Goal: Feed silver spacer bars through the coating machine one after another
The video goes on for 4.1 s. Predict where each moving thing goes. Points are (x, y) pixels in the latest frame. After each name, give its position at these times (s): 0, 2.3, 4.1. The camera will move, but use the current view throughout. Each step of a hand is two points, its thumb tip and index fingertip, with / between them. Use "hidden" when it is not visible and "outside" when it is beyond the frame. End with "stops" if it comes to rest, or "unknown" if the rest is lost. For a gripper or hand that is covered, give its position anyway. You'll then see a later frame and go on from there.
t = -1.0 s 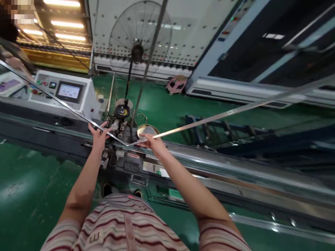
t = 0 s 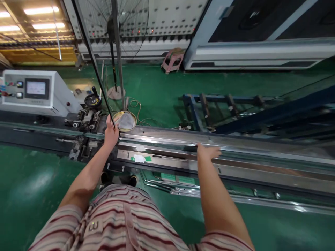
left hand: (119, 127)/(111, 114) (15, 156)/(17, 154) (107, 130)/(100, 117)

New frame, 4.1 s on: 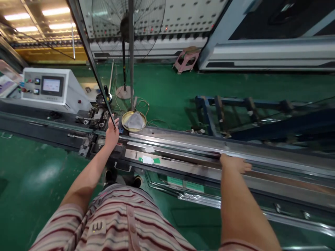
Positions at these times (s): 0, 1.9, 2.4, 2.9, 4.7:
silver spacer bar frame: (173, 146) (151, 123) (97, 122) (57, 121) outside
left hand: (119, 128)/(113, 115) (56, 153)/(53, 152) (43, 165)/(42, 162) (30, 162)/(31, 159) outside
right hand: (224, 151)/(243, 153) (142, 126)/(142, 129) unknown

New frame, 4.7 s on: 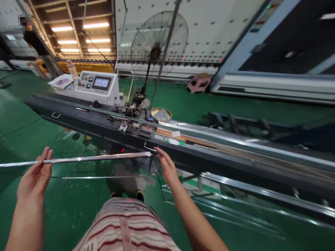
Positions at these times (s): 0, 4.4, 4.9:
silver spacer bar frame: (89, 158) hidden outside
small white label: (176, 133) (154, 143) outside
right hand: (162, 160)/(156, 151) (151, 140)/(152, 143) outside

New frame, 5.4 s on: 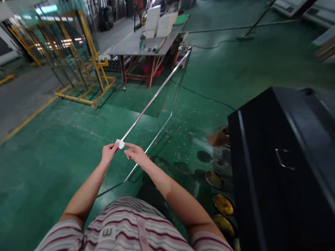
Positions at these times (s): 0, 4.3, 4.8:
left hand: (119, 143)/(119, 150) outside outside

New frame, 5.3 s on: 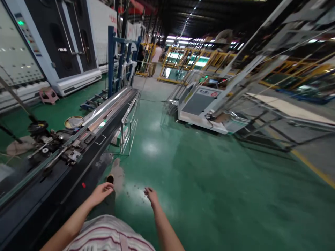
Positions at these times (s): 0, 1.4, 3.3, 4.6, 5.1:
silver spacer bar frame: hidden (146, 98) (111, 103) (80, 120) (97, 107)
left hand: (113, 189)/(114, 187) (129, 114)/(124, 119) unknown

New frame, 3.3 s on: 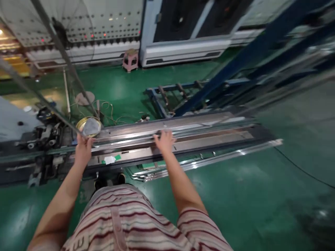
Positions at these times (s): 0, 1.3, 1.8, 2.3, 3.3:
silver spacer bar frame: (133, 142) (42, 153) (92, 141) (51, 143) outside
right hand: (154, 136)/(161, 132) (82, 147)/(92, 144) (92, 138)/(107, 135) (46, 147)/(47, 149) outside

